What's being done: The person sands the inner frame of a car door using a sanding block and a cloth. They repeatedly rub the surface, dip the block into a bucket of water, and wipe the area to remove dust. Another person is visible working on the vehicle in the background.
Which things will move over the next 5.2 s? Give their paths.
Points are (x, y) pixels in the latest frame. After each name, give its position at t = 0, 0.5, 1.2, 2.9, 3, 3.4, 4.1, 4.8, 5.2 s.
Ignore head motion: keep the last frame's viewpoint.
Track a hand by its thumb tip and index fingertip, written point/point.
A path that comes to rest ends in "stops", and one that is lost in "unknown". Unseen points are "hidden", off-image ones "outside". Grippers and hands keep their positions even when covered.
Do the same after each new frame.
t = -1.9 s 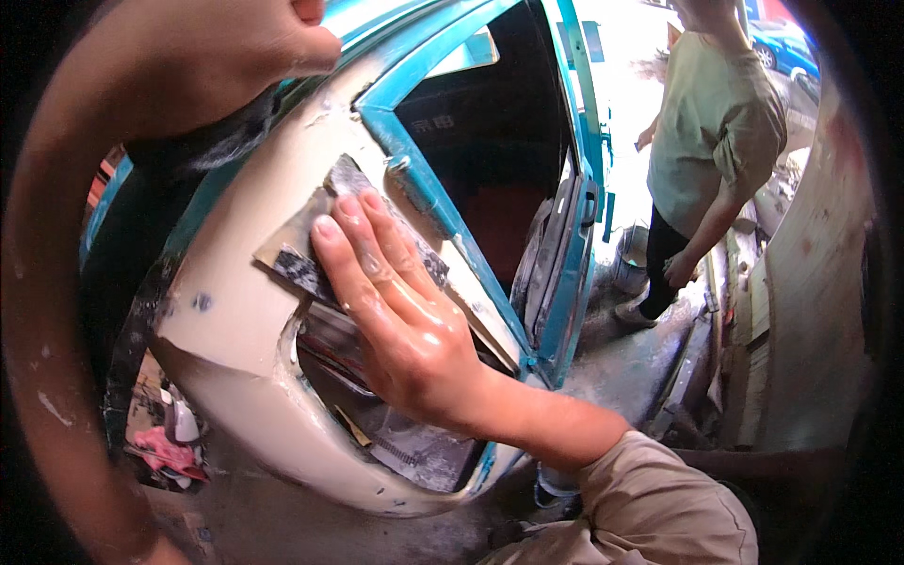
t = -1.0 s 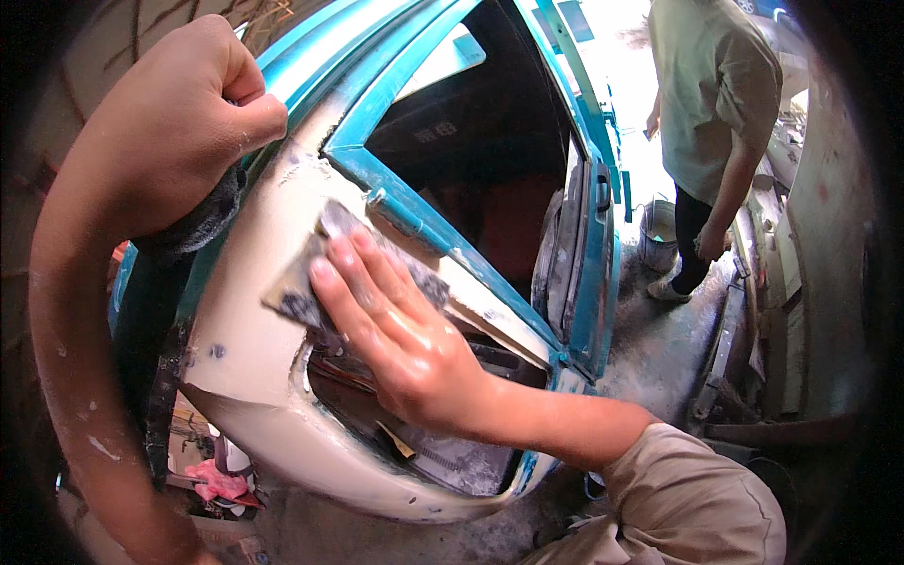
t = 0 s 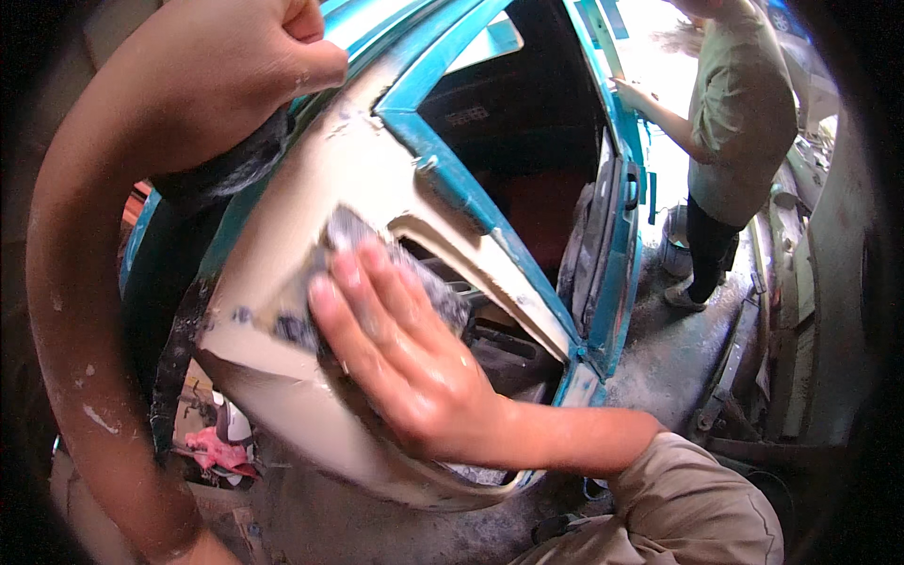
worn grey sandpaper block: (364, 290) (378, 217) (368, 220) (395, 231) (405, 246) (414, 263) (357, 278) (440, 210) (621, 299)
dark blue cloth: (233, 167) (242, 155) (245, 149) (243, 163) (238, 162) (281, 148) (280, 143) (278, 137) (267, 232)
left hand: (318, 66)/(263, 91) (324, 68)/(290, 102) (330, 69)/(305, 102) (334, 60)/(277, 89) (332, 58)/(274, 87) (365, 56)/(311, 82) (331, 63)/(305, 99) (342, 60)/(307, 86) (320, 69)/(262, 109)
right hand: (362, 344)/(324, 280) (384, 285)/(343, 210) (375, 282)/(335, 209) (388, 292)/(363, 203) (398, 304)/(371, 221) (431, 299)/(392, 228) (388, 306)/(330, 259) (479, 278)/(428, 173) (646, 369)/(604, 238)

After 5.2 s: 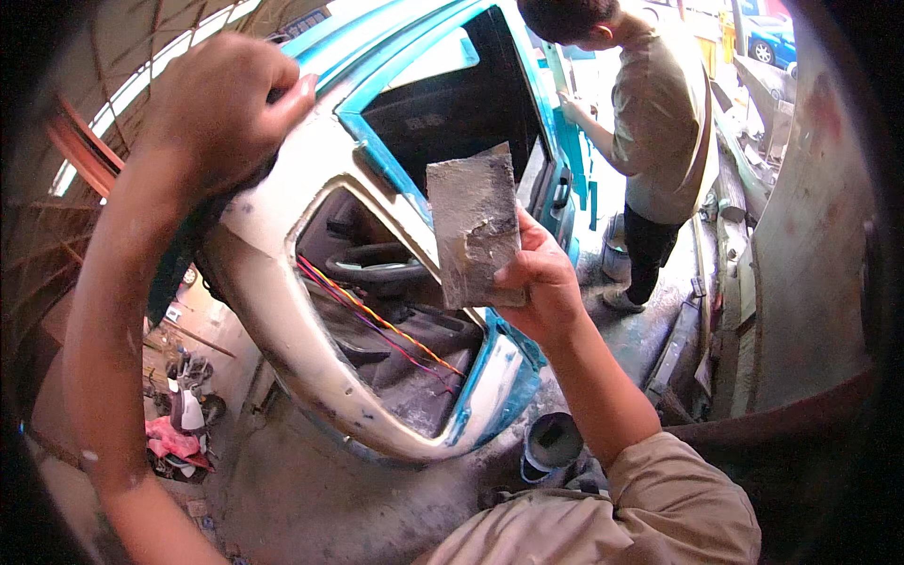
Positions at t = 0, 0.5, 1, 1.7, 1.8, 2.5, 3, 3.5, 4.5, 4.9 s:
worn grey sandpaper block: (475, 229) (520, 246) (583, 266) (547, 326) (539, 331) (523, 340) (520, 367) (494, 453) (539, 486) (534, 478)
dark blue cloth: (254, 172) hidden hidden (532, 387) (528, 395) (506, 406) (489, 422) (449, 483) (479, 520) (480, 516)
left hand: (296, 87)/(261, 104) (362, 136)/(355, 148) (500, 269)/(488, 280) (544, 348)/(543, 354) (539, 357)/(535, 367) (522, 364)/(516, 380) (504, 387)/(505, 394) (472, 455)/(486, 458) (511, 499)/(515, 498) (500, 490)/(528, 453)
right hand: (499, 281)/(464, 190) (547, 292)/(518, 214) (603, 288)/(585, 238) (564, 314)/(554, 322) (557, 316)/(553, 320) (543, 323)/(542, 326) (527, 338)/(525, 314) (515, 439)/(515, 396) (567, 492)/(563, 472) (552, 481)/(564, 467)

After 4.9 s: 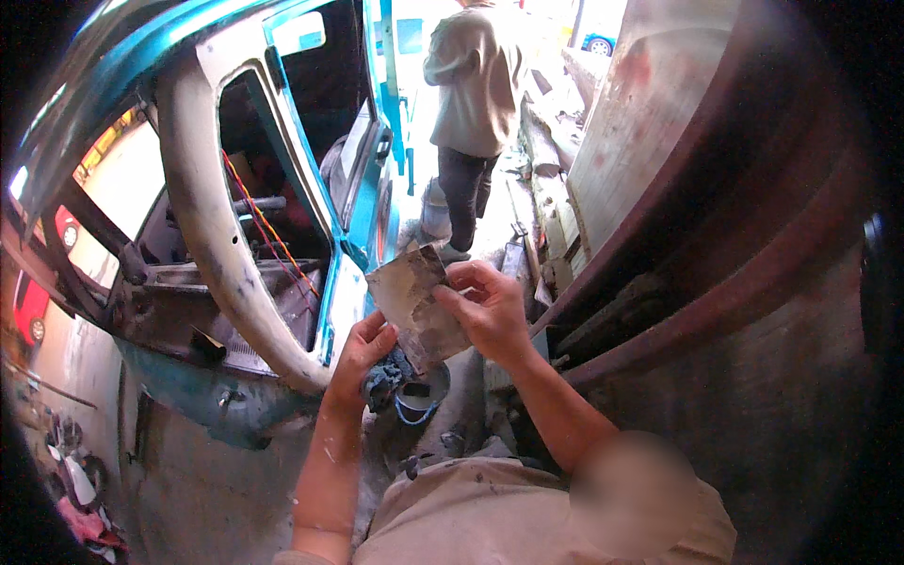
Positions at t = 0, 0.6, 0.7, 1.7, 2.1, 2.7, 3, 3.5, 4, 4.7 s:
worn grey sandpaper block: (420, 307) (401, 325) (397, 330) (390, 321) (393, 319) (393, 318) (402, 319) (390, 328) (382, 325) (377, 323)
dark blue cloth: (386, 379) (362, 394) (357, 398) (355, 386) (361, 382) (367, 376) (366, 385) (365, 387) (381, 377) (376, 383)
left hand: (393, 326)/(405, 300) (371, 345)/(389, 319) (367, 351)/(387, 321) (369, 337)/(367, 316) (371, 334)/(371, 318) (374, 336)/(373, 319) (375, 338)/(378, 318) (381, 346)/(383, 330) (391, 344)/(388, 335) (396, 347)/(384, 324)
right hand: (437, 293)/(442, 281) (415, 303)/(409, 297) (411, 307)/(405, 303) (406, 286)/(413, 291) (411, 283)/(414, 292) (412, 282)/(411, 292) (417, 283)/(414, 298) (406, 303)/(409, 302) (394, 359)/(397, 309) (392, 361)/(378, 316)

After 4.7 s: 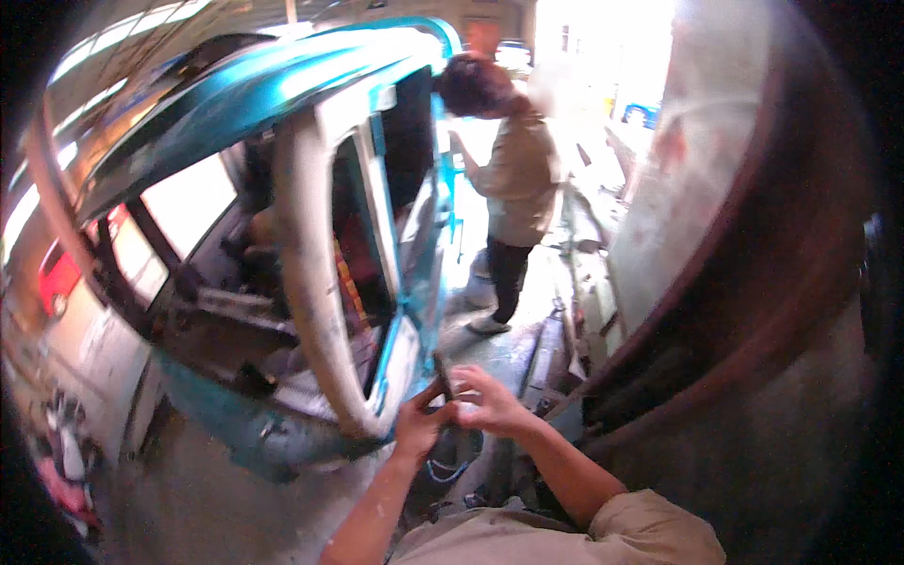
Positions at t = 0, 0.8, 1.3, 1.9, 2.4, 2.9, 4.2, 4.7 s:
worn grey sandpaper block: (445, 381) (460, 391) (464, 369) (458, 365) (455, 373) (451, 379) (468, 401) (464, 442)
dark blue cloth: (436, 434) (429, 439) (434, 455) hidden hidden (419, 452) (438, 461) (425, 474)
left hand: (459, 405)/(449, 383) (439, 402)/(450, 397) (446, 410)/(446, 409) (446, 408)/(439, 407) (442, 408)/(447, 412) (433, 404)/(431, 408) (459, 417)/(458, 425) (455, 446)/(454, 454)
right hand: (456, 416)/(447, 375) (459, 377)/(452, 357) (460, 362)/(458, 341) (456, 358)/(459, 339) (451, 369)/(449, 345) (456, 426)/(435, 345) (477, 449)/(451, 363) (504, 458)/(442, 446)

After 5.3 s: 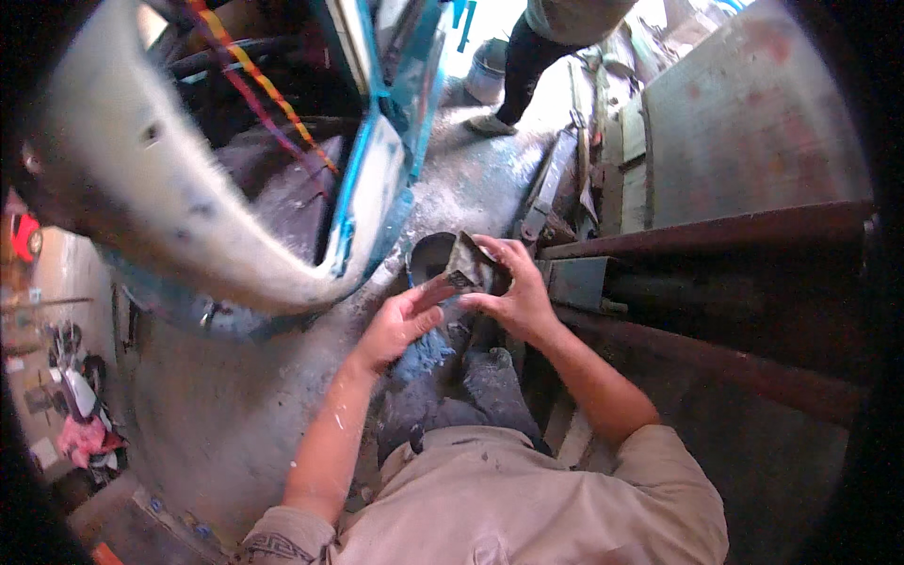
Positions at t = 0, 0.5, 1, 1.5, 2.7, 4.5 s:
worn grey sandpaper block: (473, 268) (463, 272) (472, 284) (507, 292) (539, 191) hidden
dark blue cloth: (422, 353) (455, 337) (460, 323) (437, 291) (465, 194) hidden
left hand: (438, 305)/(449, 285) (460, 286)/(462, 306) (473, 292)/(471, 306) (444, 290)/(435, 280) (466, 204)/(449, 190) unknown
right hand: (462, 305)/(477, 240) (464, 298)/(470, 256) (474, 301)/(477, 272) (516, 283)/(511, 279) (548, 198)/(541, 178) unknown

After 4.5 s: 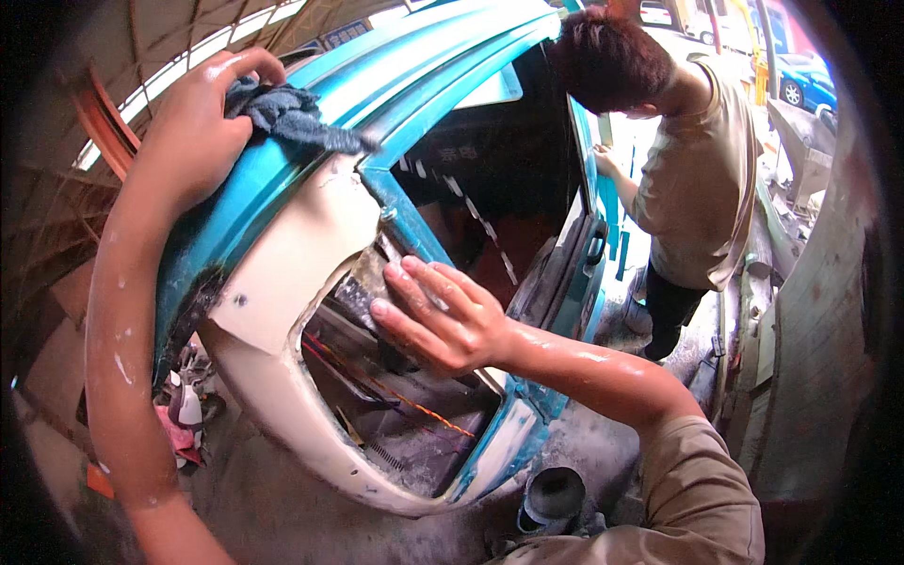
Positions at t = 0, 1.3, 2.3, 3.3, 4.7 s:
worn grey sandpaper block: (379, 290) (368, 295) (344, 264) (365, 291) (359, 277)
dark blue cloth: (287, 116) (298, 126) (293, 121) (305, 132) (289, 144)
left hand: (233, 114)/(261, 79) (322, 146)/(337, 98) (309, 160)/(317, 142) (334, 180)/(354, 140) (282, 116)/(280, 107)
right hand: (407, 321)/(382, 297) (400, 334)/(365, 295) (382, 316)/(341, 274) (393, 316)/(366, 261) (392, 308)/(365, 253)

